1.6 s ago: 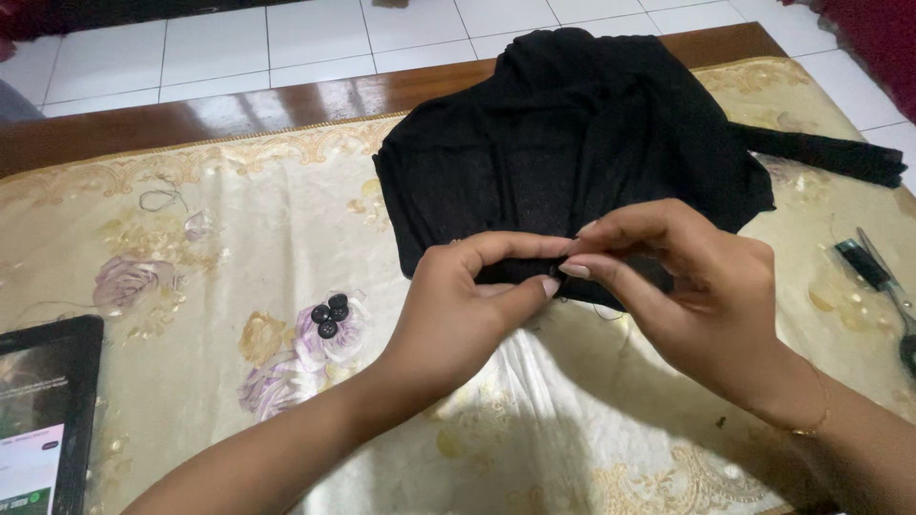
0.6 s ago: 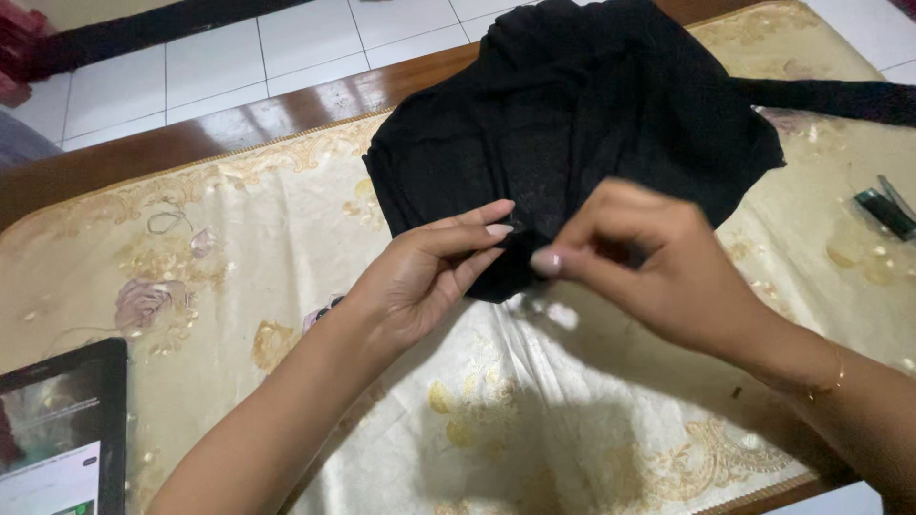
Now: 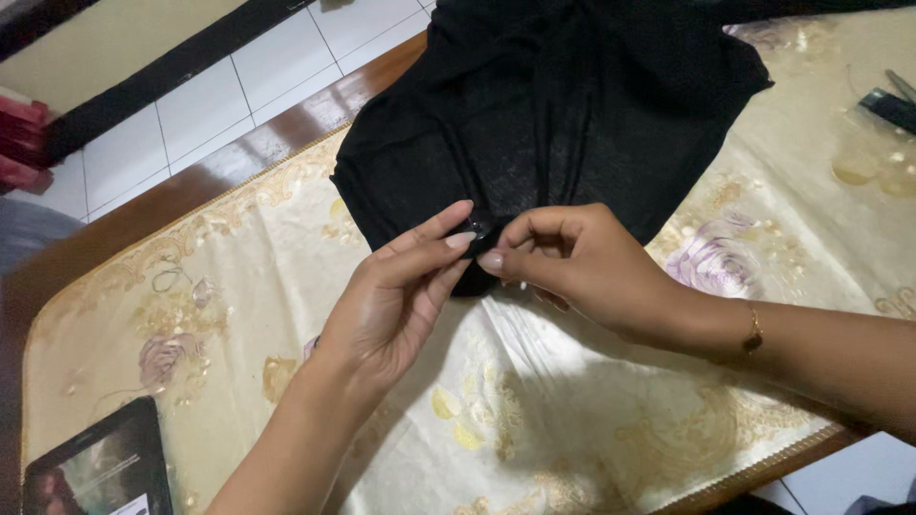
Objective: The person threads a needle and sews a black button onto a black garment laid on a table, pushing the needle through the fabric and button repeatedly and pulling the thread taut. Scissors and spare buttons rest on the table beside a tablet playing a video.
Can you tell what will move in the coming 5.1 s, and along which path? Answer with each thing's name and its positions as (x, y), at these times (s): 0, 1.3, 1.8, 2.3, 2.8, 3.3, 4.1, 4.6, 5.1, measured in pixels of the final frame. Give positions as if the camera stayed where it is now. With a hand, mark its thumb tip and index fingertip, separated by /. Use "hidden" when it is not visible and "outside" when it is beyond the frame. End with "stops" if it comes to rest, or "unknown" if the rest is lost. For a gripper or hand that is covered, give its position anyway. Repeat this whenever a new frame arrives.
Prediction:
black garment: (551, 114) (505, 125) (499, 125) (488, 124) (488, 127) (480, 127) (479, 129) stops
black button: (475, 229) (477, 204) (468, 193) (471, 193) (469, 193) (477, 202) (472, 199) (472, 198) (475, 205)
sewing needle with black thread: (484, 255) (734, 167) (653, 237) (578, 301) (509, 361) (529, 315) (513, 323) (510, 338) (518, 373)
left hand: (449, 243)/(464, 209) (451, 223)/(464, 185) (440, 213)/(453, 180) (442, 215)/(456, 177) (444, 217)/(453, 176) (447, 222)/(458, 179) (444, 220)/(455, 174) (447, 220)/(454, 175) (452, 226)/(462, 181)
right hand: (493, 266)/(494, 274) (784, 163)/(767, 172) (613, 404)/(614, 410) (502, 279)/(499, 251) (508, 376)/(507, 384) (494, 260)/(488, 245) (497, 282)/(489, 247) (518, 337)/(519, 338) (523, 389)/(529, 382)

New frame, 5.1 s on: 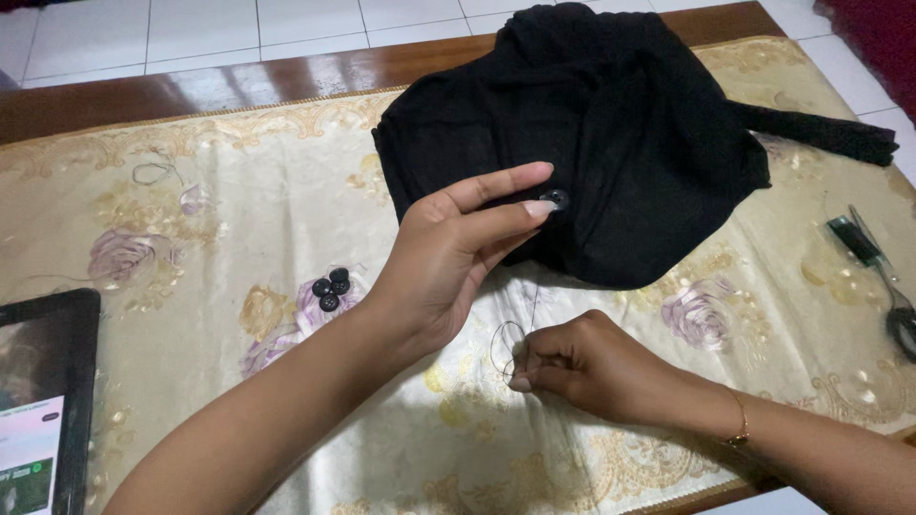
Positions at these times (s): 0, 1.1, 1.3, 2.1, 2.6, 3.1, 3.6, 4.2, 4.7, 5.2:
black garment: (580, 137) (601, 119) (600, 120) (605, 119) (604, 121) (602, 126) (598, 131) (593, 136) (592, 137) (585, 138)
black button: (554, 200) (582, 218) (582, 220) (595, 234) (598, 241) (598, 249) (593, 247) (579, 234) (577, 229) (569, 214)
sewing needle with black thread: (512, 369) (575, 267) (569, 268) (588, 267) (592, 266) (597, 265) (595, 245) (630, 213) (661, 184) (582, 365)
left hand: (532, 211)/(544, 176) (556, 235)/(567, 194) (557, 235)/(567, 196) (570, 247)/(582, 211) (574, 250)/(590, 218) (575, 255)/(589, 226) (576, 260)/(587, 228) (563, 249)/(573, 213) (562, 243)/(572, 206) (549, 227)/(560, 191)
right hand: (516, 384)/(519, 380) (605, 281)/(587, 262) (594, 282)/(591, 259) (603, 279)/(601, 261) (606, 278)/(607, 259) (609, 282)/(658, 243) (610, 269)/(615, 235) (869, 115)/(838, 107) (621, 254)/(634, 228) (586, 450)/(597, 430)

